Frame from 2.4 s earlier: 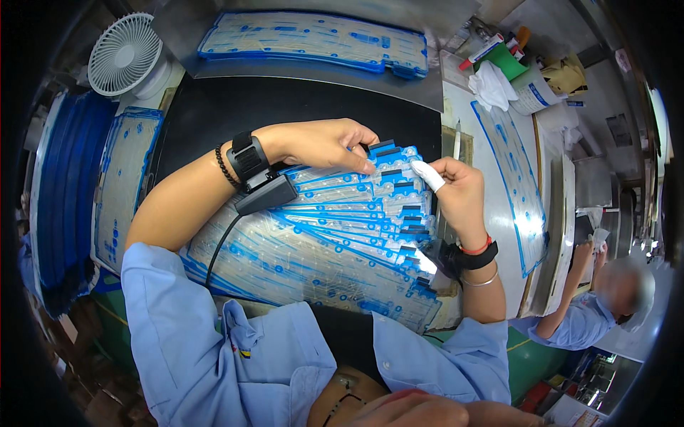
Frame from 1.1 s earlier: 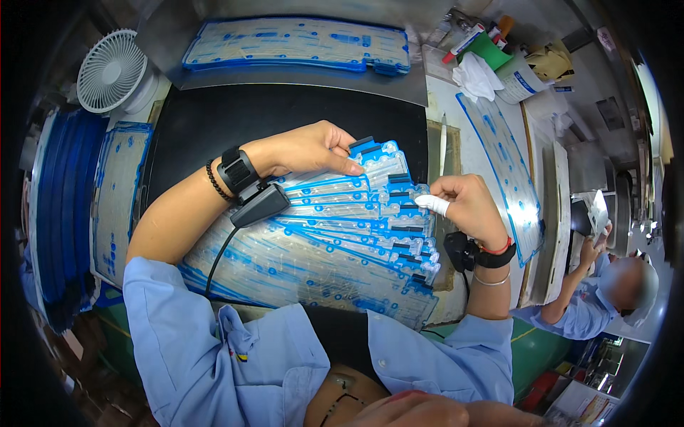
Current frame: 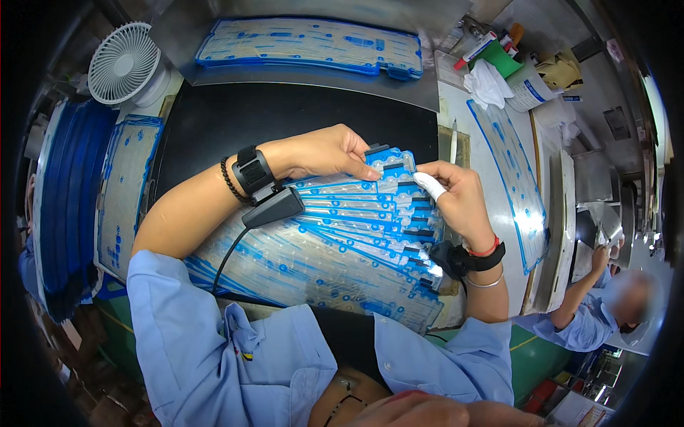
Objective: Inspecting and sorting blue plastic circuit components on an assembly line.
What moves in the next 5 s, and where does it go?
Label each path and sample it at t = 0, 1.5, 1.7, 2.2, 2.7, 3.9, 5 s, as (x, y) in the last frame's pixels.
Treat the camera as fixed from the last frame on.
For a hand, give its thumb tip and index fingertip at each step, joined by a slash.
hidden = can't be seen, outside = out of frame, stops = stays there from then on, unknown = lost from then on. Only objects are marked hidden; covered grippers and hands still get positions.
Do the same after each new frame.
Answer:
slim white pen-like tool: (453, 142) (453, 142) (453, 142) (453, 142) (453, 142) (453, 142) (429, 165)
left hand: (379, 183)/(377, 180) (378, 183)/(370, 184) (377, 180)/(370, 182) (379, 175)/(371, 182) (383, 174)/(376, 185) (371, 185)/(368, 186) (390, 171)/(397, 181)
right hand: (415, 179)/(415, 176) (416, 179)/(414, 176) (420, 183)/(418, 182) (416, 184)/(416, 182) (411, 182)/(410, 178) (464, 151)/(464, 134) (451, 159)/(439, 171)

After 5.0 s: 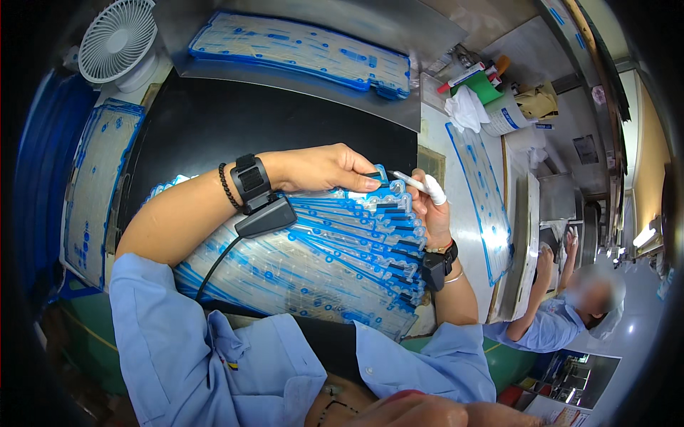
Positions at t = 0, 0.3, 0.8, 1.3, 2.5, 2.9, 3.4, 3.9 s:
bunch of blue-edged clear circuit sheets: (305, 251) (305, 253) (305, 253) (305, 254) (312, 254) (308, 308) (275, 229) (250, 230)
slim white pen-like tool: (415, 184) (414, 186) (412, 184) (409, 183) (442, 175) (438, 185) stops
left hand: (376, 187)/(380, 196) (377, 184)/(382, 194) (377, 184)/(383, 194) (377, 185)/(383, 192) (361, 189)/(358, 172) (273, 320)/(289, 291) (251, 243)/(276, 194) (155, 254)/(161, 210)
right hand: (431, 178)/(419, 189) (418, 174)/(415, 191) (414, 171)/(409, 189) (413, 171)/(409, 186) (448, 182)/(452, 162) (447, 259)/(457, 231) (387, 231)/(433, 136) (343, 228)/(352, 189)

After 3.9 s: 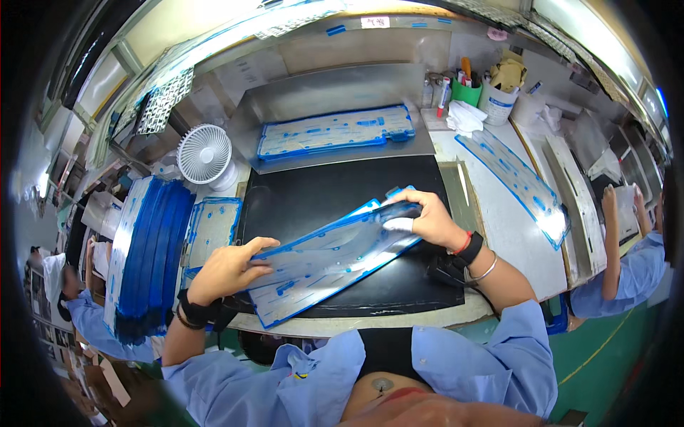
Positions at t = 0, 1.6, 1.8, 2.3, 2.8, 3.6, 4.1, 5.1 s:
left hand: (267, 273)/(270, 246) (133, 347)/(128, 335) (155, 345)/(153, 335) (215, 396)/(221, 398) (111, 353)/(117, 355) (302, 383)/(275, 347) (280, 369)/(287, 360) (206, 340)/(207, 319)
right hand: (391, 231)/(388, 204) (289, 417)/(276, 413) (233, 390)/(241, 389) unknown

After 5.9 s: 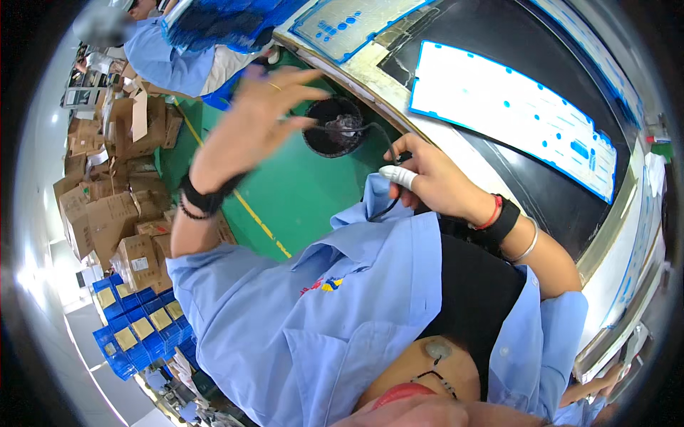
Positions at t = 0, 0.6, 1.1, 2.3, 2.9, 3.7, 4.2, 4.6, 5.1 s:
stack of blue-edged clear circuit sheets: (520, 110) (520, 110) (520, 110) (520, 110) (520, 110) (520, 110) (520, 110) (541, 139) (545, 146)
left hand: (302, 136)/(320, 89) (394, 202)/(390, 158) (404, 208)/(412, 198) (378, 218)/(394, 207) (382, 238)/(381, 232) unknown
right hand: (387, 167)/(395, 168) (411, 182)/(418, 181) (400, 189)/(400, 146) (421, 219)/(427, 217) (416, 215)/(422, 213) (536, 192)/(523, 181) (623, 192)/(627, 176) (616, 177)/(618, 161) (611, 178)/(610, 176)

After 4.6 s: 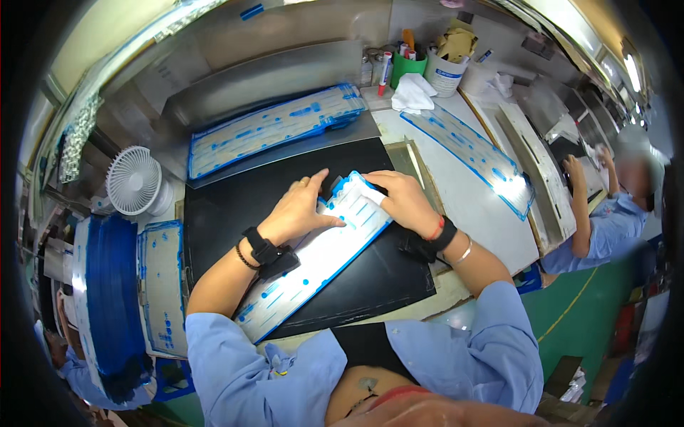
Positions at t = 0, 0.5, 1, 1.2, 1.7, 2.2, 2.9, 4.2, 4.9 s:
stack of blue-edged clear circuit sheets: (312, 256) (317, 258) (324, 260) (325, 263) (325, 264) (328, 266) stops
left hand: (342, 228)/(325, 177) (338, 214)/(344, 211) (344, 213)/(346, 213) (343, 214)/(347, 214) (341, 216)/(344, 216) (342, 222)/(344, 215) (342, 222)/(342, 214) (343, 220)/(345, 205) (343, 220)/(344, 204)
right hand: (377, 187)/(365, 177) (378, 192)/(377, 189) (386, 200)/(385, 198) (389, 198)/(387, 194) (394, 207)/(393, 201) (404, 218)/(402, 211) (404, 223)/(398, 206) (409, 226)/(404, 212) (413, 225)/(406, 204)

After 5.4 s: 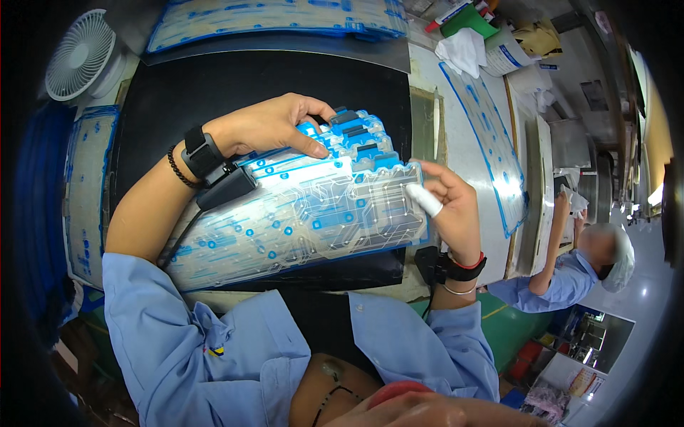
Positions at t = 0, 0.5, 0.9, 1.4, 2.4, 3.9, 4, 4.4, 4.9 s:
stack of blue-edged clear circuit sheets: (294, 208) (288, 207) (283, 207) (286, 207) (285, 208) (268, 205) (267, 207) (263, 208) (182, 245)
clear circuit sheet with blue edging: hidden hidden hidden hidden hidden (395, 238) (396, 239) (398, 238) (353, 224)
left hand: (328, 158)/(337, 135) (328, 160)/(337, 137) (333, 158)/(342, 136) (335, 149)/(337, 138) (332, 142)/(336, 137) (324, 158)/(332, 141) (325, 157)/(332, 140) stops
right hand: (409, 197)/(409, 166) (404, 182)/(406, 161) (399, 184)/(404, 158) (390, 168)/(390, 162) (394, 185)/(401, 175) (383, 299)/(362, 266) (380, 296)/(363, 263) (404, 267)/(387, 218) (448, 252)/(444, 237)

